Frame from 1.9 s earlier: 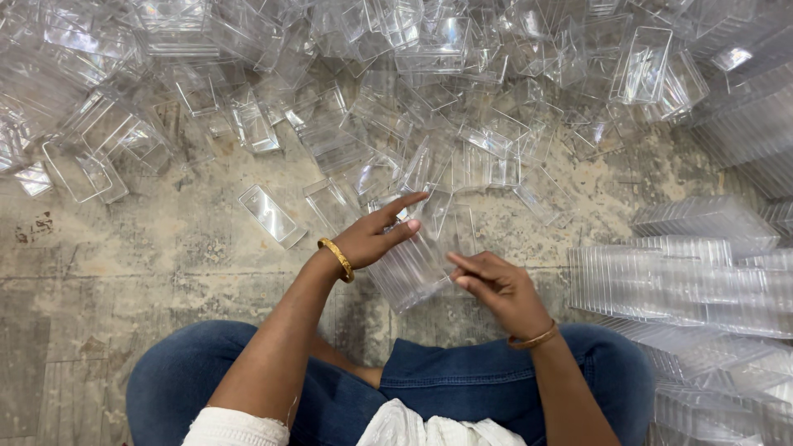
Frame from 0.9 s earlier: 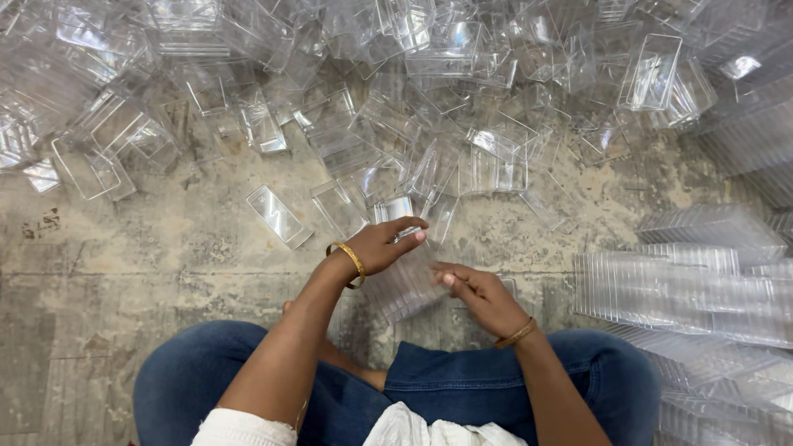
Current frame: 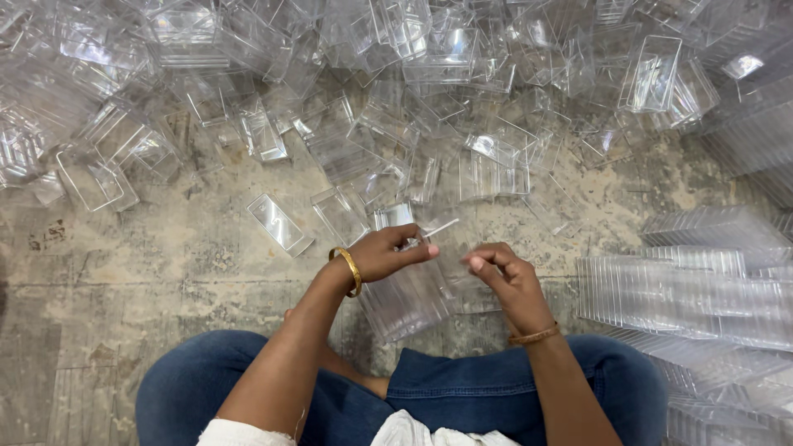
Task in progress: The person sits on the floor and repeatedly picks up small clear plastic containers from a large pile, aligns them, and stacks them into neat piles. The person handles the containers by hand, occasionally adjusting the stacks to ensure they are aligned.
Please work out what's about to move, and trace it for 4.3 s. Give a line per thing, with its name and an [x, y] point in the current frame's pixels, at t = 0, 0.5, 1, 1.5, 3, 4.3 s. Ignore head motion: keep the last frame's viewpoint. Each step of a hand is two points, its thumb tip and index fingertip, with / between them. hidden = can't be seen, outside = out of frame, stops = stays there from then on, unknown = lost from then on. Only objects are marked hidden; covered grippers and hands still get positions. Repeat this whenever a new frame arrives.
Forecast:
stack of clear plastic containers: [404, 297] [402, 306] [401, 264] [400, 253] [406, 253] [415, 270]
left hand: [434, 252]/[416, 253] [437, 263]/[421, 261] [418, 208]/[404, 208] [397, 191]/[395, 197] [400, 197]/[399, 199] [419, 211]/[418, 210]
right hand: [477, 265]/[468, 259] [482, 271]/[477, 268] outside [497, 280]/[483, 248] [507, 223]/[513, 216] [543, 229]/[547, 215]

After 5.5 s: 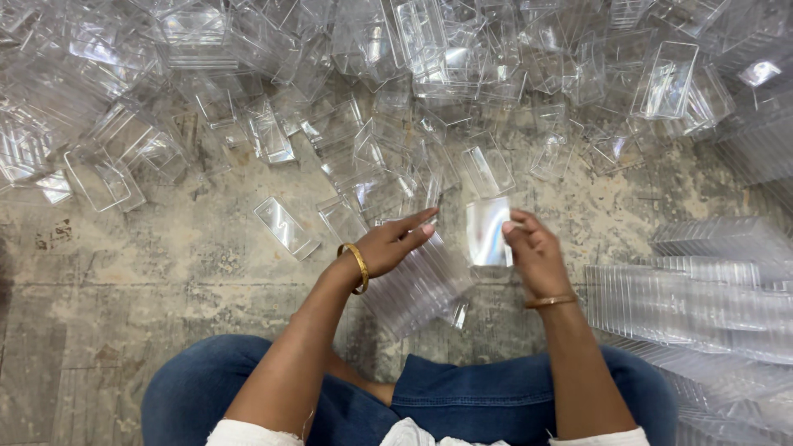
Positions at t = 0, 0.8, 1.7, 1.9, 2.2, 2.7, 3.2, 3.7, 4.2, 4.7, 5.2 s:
stack of clear plastic containers: [415, 285] [423, 231] [439, 221] [430, 224] [461, 227] [670, 218] [683, 224] [696, 234] [689, 233] stops
left hand: [429, 228]/[433, 207] [392, 179]/[392, 153] [402, 194]/[411, 178] [394, 197]/[409, 179] [396, 191]/[407, 170] [381, 171]/[396, 164] [373, 174]/[389, 171] [367, 180]/[384, 178] [330, 159]/[331, 147] [343, 151]/[334, 122] [393, 218]/[389, 182]
right hand: [498, 228]/[489, 218] [433, 276]/[441, 229] [459, 261]/[505, 188] [449, 269]/[505, 187] [475, 253]/[513, 169] [602, 223]/[592, 220] [596, 211]/[598, 215] [616, 217]/[622, 216] [566, 94]/[591, 89] [435, 161]/[442, 152] [465, 256]/[474, 245]

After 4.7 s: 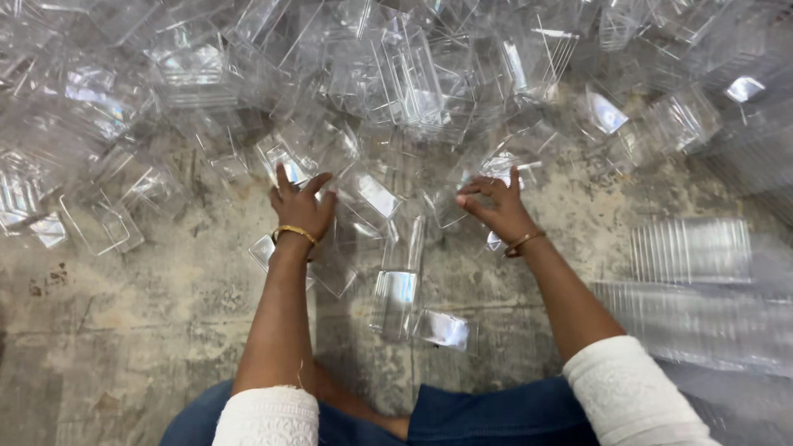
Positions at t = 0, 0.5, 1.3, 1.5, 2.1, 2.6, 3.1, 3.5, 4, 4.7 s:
stack of clear plastic containers: hidden hidden [380, 241] [398, 230] [463, 326] [469, 305] [410, 219] [293, 191] [354, 214] [386, 231]
left hand: [345, 180]/[334, 151] [398, 246]/[392, 209] [381, 256]/[361, 222] [405, 259]/[380, 202] [458, 346]/[449, 283] [463, 328]/[458, 267] [400, 249]/[365, 171] [202, 190]/[225, 144] [350, 186]/[319, 160] [383, 234]/[354, 168]
right hand: [440, 189]/[445, 178] [475, 283]/[481, 270] [488, 309]/[508, 265] [478, 338]/[505, 270] [481, 333]/[497, 267] [486, 326]/[507, 285] [478, 315]/[496, 277] [345, 305]/[357, 278] [697, 298]/[700, 292] [442, 377]/[416, 358]

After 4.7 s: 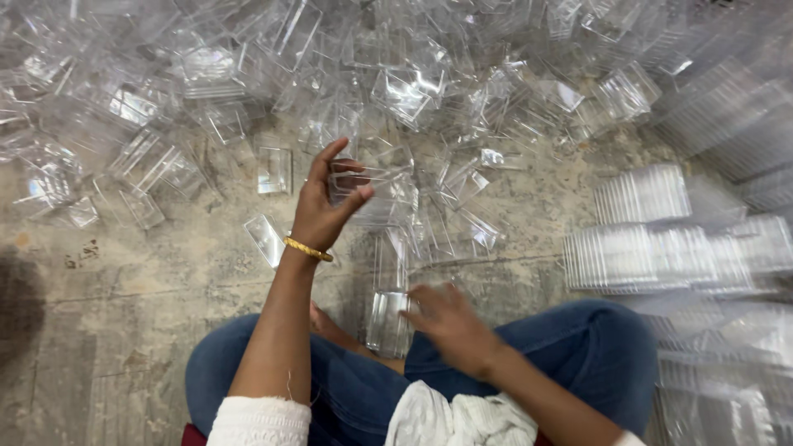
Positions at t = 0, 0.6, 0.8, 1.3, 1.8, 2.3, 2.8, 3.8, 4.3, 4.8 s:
stack of clear plastic containers: [375, 192] [412, 230] [426, 250] [413, 235] [386, 212] [387, 206] [386, 240] [412, 286] [417, 265] [401, 245]
clear plastic container: hidden hidden hidden hidden [450, 249] [455, 249] [444, 246] [448, 267] hidden hidden
left hand: [373, 193]/[345, 140] [426, 256]/[425, 187] [427, 267]/[429, 195] [412, 217]/[407, 191] [372, 172]/[362, 174] [374, 171]/[361, 171] [393, 196]/[377, 194] [426, 244]/[420, 242] [425, 224]/[431, 212] [405, 201]/[396, 200]
right hand: [433, 325]/[409, 309] [476, 237]/[469, 229] [457, 245]/[449, 236] [480, 240]/[477, 222] [494, 269]/[503, 236] [470, 242]/[483, 241] [472, 246]/[470, 242] [470, 253]/[459, 253] [468, 249]/[455, 247] [501, 237]/[491, 231]

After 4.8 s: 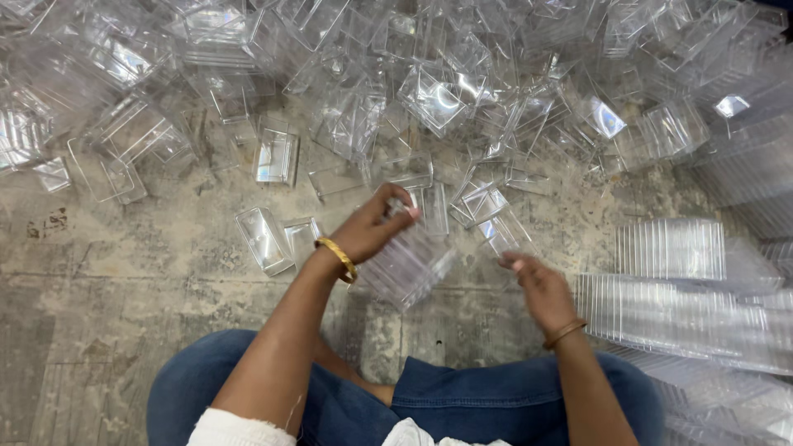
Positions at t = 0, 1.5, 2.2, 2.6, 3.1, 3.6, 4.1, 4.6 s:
stack of clear plastic containers: [405, 263] [400, 273] [416, 310] [415, 288] [408, 276] [403, 258] [408, 274] [439, 233]
clear plastic container: hidden [501, 258] [461, 287] hidden hidden hidden hidden hidden
left hand: [417, 217]/[406, 210] [417, 231]/[409, 229] [444, 264]/[449, 239] [429, 242]/[440, 229] [421, 231]/[426, 202] [406, 209]/[409, 194] [422, 225]/[431, 203] [409, 192]/[415, 161]
right hand: [511, 264]/[501, 255] [509, 251]/[509, 234] [460, 252]/[455, 245] [450, 256]/[469, 218] [457, 252]/[458, 216] [512, 223]/[523, 210] [456, 255]/[445, 242] [438, 286]/[451, 245]

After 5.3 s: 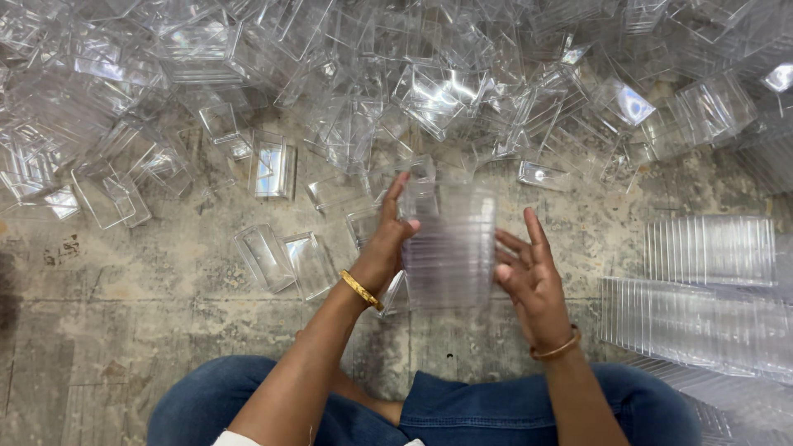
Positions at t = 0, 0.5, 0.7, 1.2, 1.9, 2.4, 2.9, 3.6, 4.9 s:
stack of clear plastic containers: [449, 245] [455, 271] [469, 271] [593, 236] [696, 264] stops
small stack of clear plastic containers: hidden hidden hidden hidden hidden [354, 224] [412, 224] [427, 227] [445, 251]
left hand: [423, 224]/[405, 170] [428, 218]/[431, 197] [413, 204]/[430, 196] [334, 171]/[322, 146] [409, 223]/[395, 195] [369, 239]/[350, 204] [408, 212]/[402, 187] [419, 221]/[419, 187] [435, 255]/[431, 206]
right hand: [492, 269]/[527, 211] [484, 299]/[519, 216] [502, 294]/[534, 216] [590, 250]/[568, 184] [572, 192]/[593, 121] [556, 240]/[573, 202] [506, 262]/[525, 222] [454, 248]/[471, 196] [455, 279]/[470, 218]

